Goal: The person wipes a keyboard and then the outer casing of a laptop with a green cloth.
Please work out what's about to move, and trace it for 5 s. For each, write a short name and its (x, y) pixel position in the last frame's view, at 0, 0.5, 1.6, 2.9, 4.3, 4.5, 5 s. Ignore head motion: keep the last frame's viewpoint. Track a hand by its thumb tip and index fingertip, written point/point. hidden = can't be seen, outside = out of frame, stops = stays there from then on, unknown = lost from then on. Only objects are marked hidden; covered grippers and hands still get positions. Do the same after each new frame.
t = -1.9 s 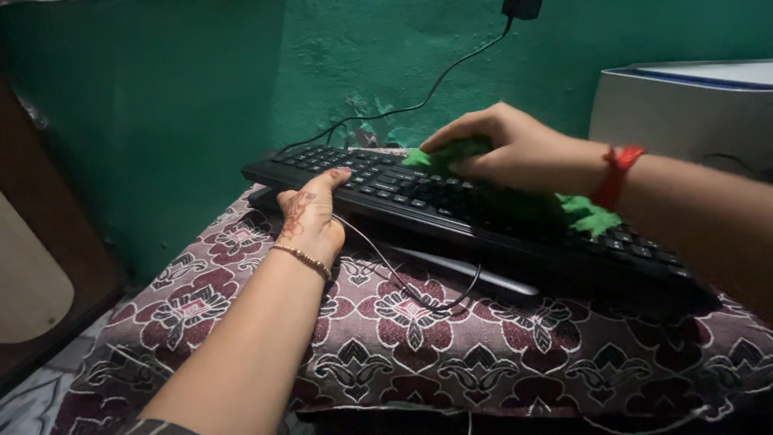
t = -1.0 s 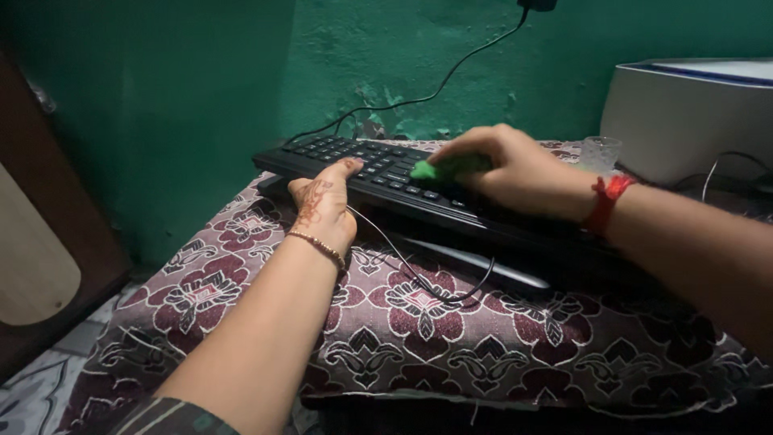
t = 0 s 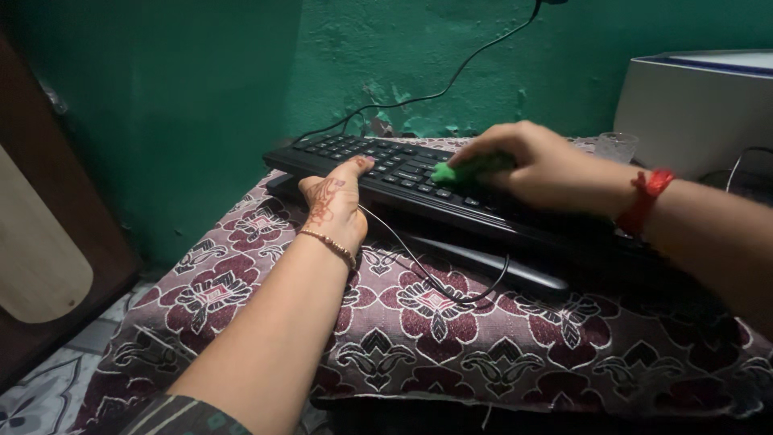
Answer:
black keyboard: (471, 202) (471, 199) (476, 194) (487, 130) (534, 66) (555, 68) (585, 77)
green cloth: (473, 169) (527, 185) (514, 170) (667, 92) (724, 229) stops
left hand: (369, 162)/(331, 168) (371, 161)/(336, 169) (376, 148)/(363, 155) (387, 102)/(392, 102) (440, 55)/(430, 70) (464, 46)/(454, 56) (438, 50)/(464, 58)
right hand: (479, 182)/(447, 166) (512, 196)/(477, 184) (519, 182)/(492, 162) (673, 103)/(637, 78) (690, 114)/(662, 101) (725, 105)/(686, 102) outside

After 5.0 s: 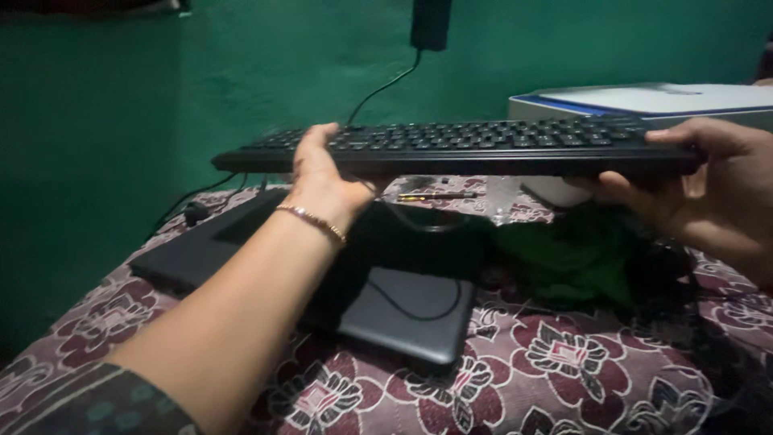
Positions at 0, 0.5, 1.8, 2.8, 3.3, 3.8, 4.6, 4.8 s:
black keyboard: (459, 145) (503, 109) outside (698, 60) (677, 82) (674, 82) (544, 125) (544, 125)
dark gray laptop: (356, 272) (356, 272) (356, 272) (356, 272) (356, 272) (356, 272) (378, 251) (361, 253)
left hand: (335, 123)/(362, 128) (306, 131)/(353, 112) outside (568, 58)/(563, 63) (561, 75)/(547, 84) (556, 78)/(542, 88) (331, 225)/(316, 198) (313, 238)/(285, 216)
right hand: (657, 133)/(625, 147) (708, 90)/(681, 99) outside outside outside outside (403, 252)/(411, 232) (381, 273)/(393, 245)

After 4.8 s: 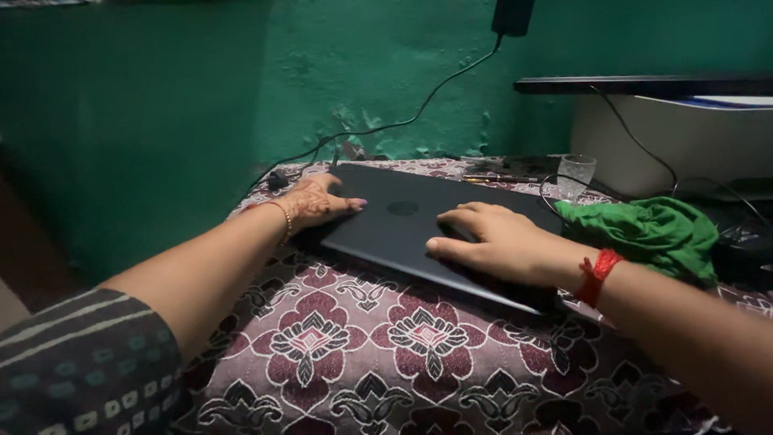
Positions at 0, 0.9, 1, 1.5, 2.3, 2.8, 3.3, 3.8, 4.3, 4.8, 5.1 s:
dark gray laptop: (417, 227) (413, 227) (412, 227) (409, 229) (409, 234) (408, 231) (414, 235) (414, 231) (429, 234) (425, 245) (412, 243)
left hand: (363, 208)/(336, 185) (342, 211)/(294, 199) (343, 211)/(292, 196) (337, 215)/(284, 209) (299, 198)/(265, 208) (251, 193)/(240, 211) (297, 198)/(287, 204) (303, 194)/(289, 202) (305, 206)/(287, 228) (287, 218)/(265, 239) (276, 223)/(253, 245)
right hand: (433, 248)/(444, 221) (417, 299)/(410, 238) (419, 298)/(409, 238) (427, 304)/(415, 244) (498, 257)/(514, 226) (497, 260)/(511, 228) (538, 243)/(542, 215) (535, 221)/(532, 232) (546, 218)/(554, 221) (569, 240)/(543, 234) (538, 209)/(535, 221)

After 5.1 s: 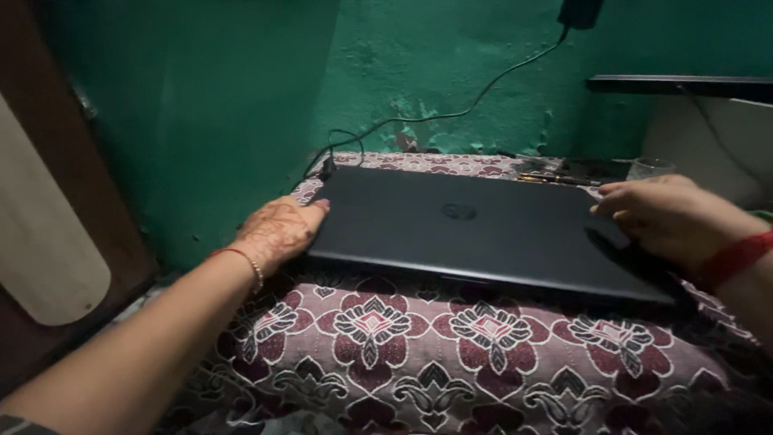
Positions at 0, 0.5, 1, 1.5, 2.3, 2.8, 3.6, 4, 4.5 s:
green cloth: (762, 217) (762, 217) (762, 217) (762, 217) outside (689, 170) (656, 228) (725, 207) (673, 234)
left hand: (326, 199)/(301, 220) (326, 206)/(297, 230) (327, 202)/(292, 222) (314, 223)/(271, 238) (459, 234)/(430, 200) (460, 236)/(426, 206) (440, 244)/(415, 204) (437, 241)/(408, 205) (437, 244)/(403, 201)
right hand: (608, 196)/(602, 210) (605, 222)/(603, 203) (611, 237)/(619, 211) (607, 245)/(609, 224) (630, 212)/(650, 194) (662, 210)/(652, 161) (476, 241)/(456, 221) (494, 222)/(484, 202) (466, 231)/(449, 220)

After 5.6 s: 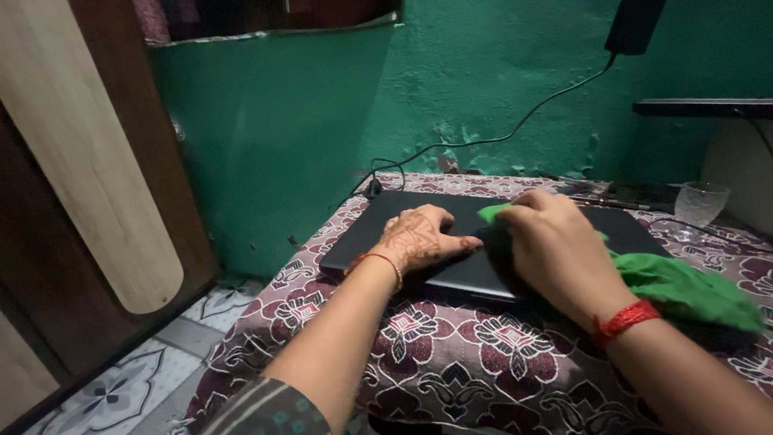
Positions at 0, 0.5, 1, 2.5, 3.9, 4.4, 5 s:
green cloth: (658, 282) (664, 284) (651, 284) (663, 294) (557, 208) (528, 262) (540, 246)
right hand: (516, 227)/(501, 219) (529, 240)/(520, 232) (504, 246)/(489, 235) (505, 245)/(491, 235) (579, 107)/(577, 76) (511, 279)/(497, 241) (558, 261)/(521, 233)

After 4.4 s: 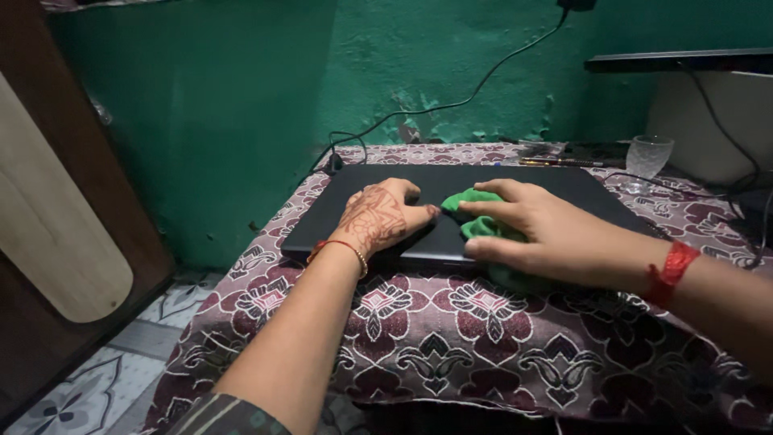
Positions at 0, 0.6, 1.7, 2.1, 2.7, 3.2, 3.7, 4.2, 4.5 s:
green cloth: (489, 224) (500, 207) (452, 187) (492, 181) (441, 197) (482, 146) (467, 188) (458, 189) (468, 172)
left hand: (436, 213)/(413, 191) (432, 209)/(413, 191) (428, 204)/(407, 192) (424, 203)/(405, 192) stops
right hand: (473, 243)/(458, 206) (519, 220)/(481, 196) (480, 206)/(451, 188) (513, 196)/(495, 179) (469, 209)/(445, 195) (496, 175)/(484, 154) (483, 201)/(476, 193) (480, 203)/(467, 193) (484, 186)/(471, 175)

